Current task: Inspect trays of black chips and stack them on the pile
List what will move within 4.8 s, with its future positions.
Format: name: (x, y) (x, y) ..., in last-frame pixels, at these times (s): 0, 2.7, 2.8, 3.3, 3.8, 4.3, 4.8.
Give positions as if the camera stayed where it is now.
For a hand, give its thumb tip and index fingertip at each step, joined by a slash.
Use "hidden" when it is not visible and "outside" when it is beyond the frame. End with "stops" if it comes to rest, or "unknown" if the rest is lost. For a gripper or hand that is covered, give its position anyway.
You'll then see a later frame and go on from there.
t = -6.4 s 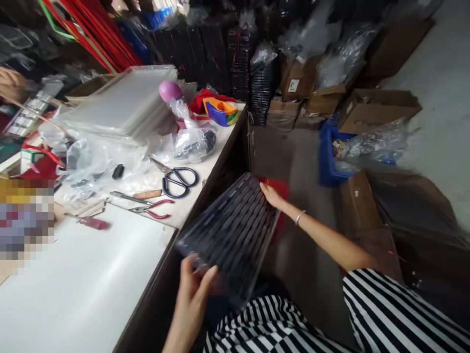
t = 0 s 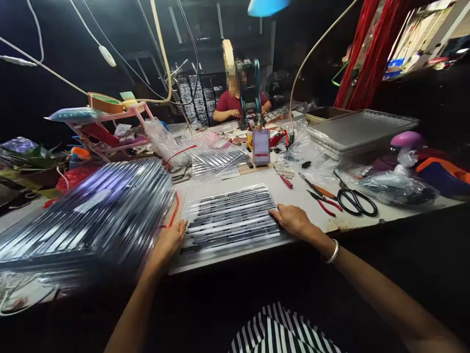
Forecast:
clear plastic tray of black chips: (230, 220) (236, 220) (237, 217) (243, 222) (238, 223) (242, 244) (245, 230)
left hand: (188, 220)/(185, 222) (210, 232)/(190, 217) (213, 232)/(195, 217) (213, 228)/(200, 213) (182, 232)/(181, 230) (168, 259)/(165, 258) (174, 223)/(184, 219)

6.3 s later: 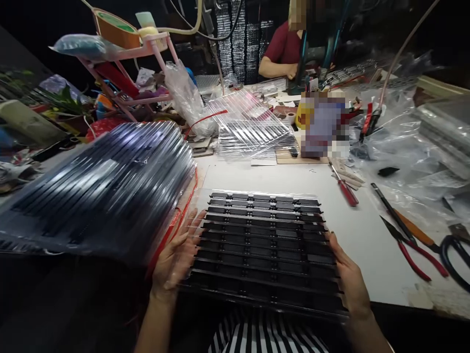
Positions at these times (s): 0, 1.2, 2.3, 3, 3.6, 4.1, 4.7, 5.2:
clear plastic tray of black chips: (263, 249) (259, 245) (258, 231) (259, 232) (263, 234) (263, 235) (259, 230) (259, 223)
left hand: (186, 230)/(191, 210) (185, 230)/(192, 210) (182, 229)/(192, 213) (189, 232)/(187, 211) (193, 233)/(195, 212) (190, 233)/(195, 215) (189, 231)/(196, 213) (176, 234)/(187, 215)
right hand: (327, 233)/(315, 221) (318, 243)/(311, 233) (320, 232)/(305, 218) (327, 230)/(314, 218) (321, 237)/(313, 224) (327, 245)/(315, 232) (324, 242)/(316, 233) (328, 238)/(321, 225)

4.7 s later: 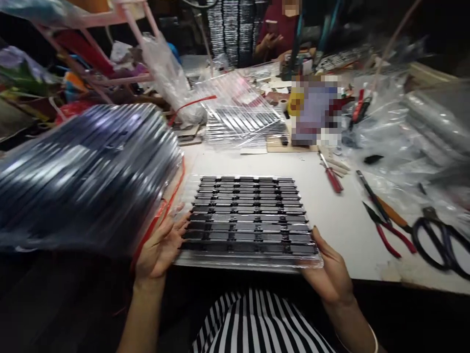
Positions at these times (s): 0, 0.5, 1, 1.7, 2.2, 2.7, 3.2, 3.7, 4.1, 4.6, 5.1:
clear plastic tray of black chips: (247, 218) (246, 211) (250, 210) (245, 208) (246, 205) (249, 206) (248, 211) (248, 208) (246, 207) (246, 206) (247, 203)
left hand: (175, 221)/(182, 203) (159, 224)/(173, 204) (177, 240)/(180, 206) (174, 233)/(180, 207) (181, 235)/(182, 205) (185, 233)/(184, 205) (182, 234)/(183, 208) (180, 228)/(184, 207) (182, 229)/(181, 206) (187, 234)/(188, 206) (190, 234)/(187, 205)
right hand: (309, 227)/(301, 219) (313, 223)/(306, 211) (314, 224)/(304, 211) (313, 223)/(303, 211) (317, 226)/(310, 209) (321, 228)/(315, 209) (321, 234)/(311, 214) (319, 231)/(312, 214) (319, 232)/(312, 212) (323, 232)/(315, 211) (323, 232)/(308, 217)

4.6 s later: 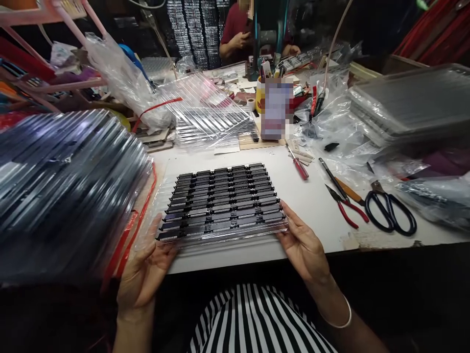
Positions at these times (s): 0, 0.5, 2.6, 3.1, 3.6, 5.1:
clear plastic tray of black chips: (219, 205) (219, 202) (209, 209) (210, 223) (213, 234) (221, 217)
right hand: (290, 218)/(283, 200) (290, 217)/(277, 206) (304, 219)/(280, 231) (237, 303)/(241, 325) (268, 212)/(263, 203) (270, 188)/(274, 169)

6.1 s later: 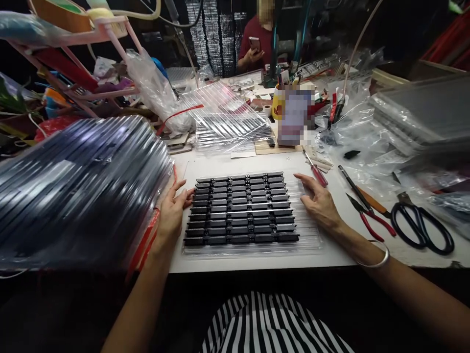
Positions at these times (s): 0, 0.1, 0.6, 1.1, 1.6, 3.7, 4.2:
left hand: (189, 188)/(186, 181) (185, 189)/(183, 180) (173, 189)/(175, 176) stops
right hand: (305, 197)/(295, 175) (306, 196)/(296, 172) (309, 193)/(303, 170) (308, 192)/(305, 169) (307, 193)/(306, 168) (324, 231)/(320, 218) (323, 231)/(321, 218)

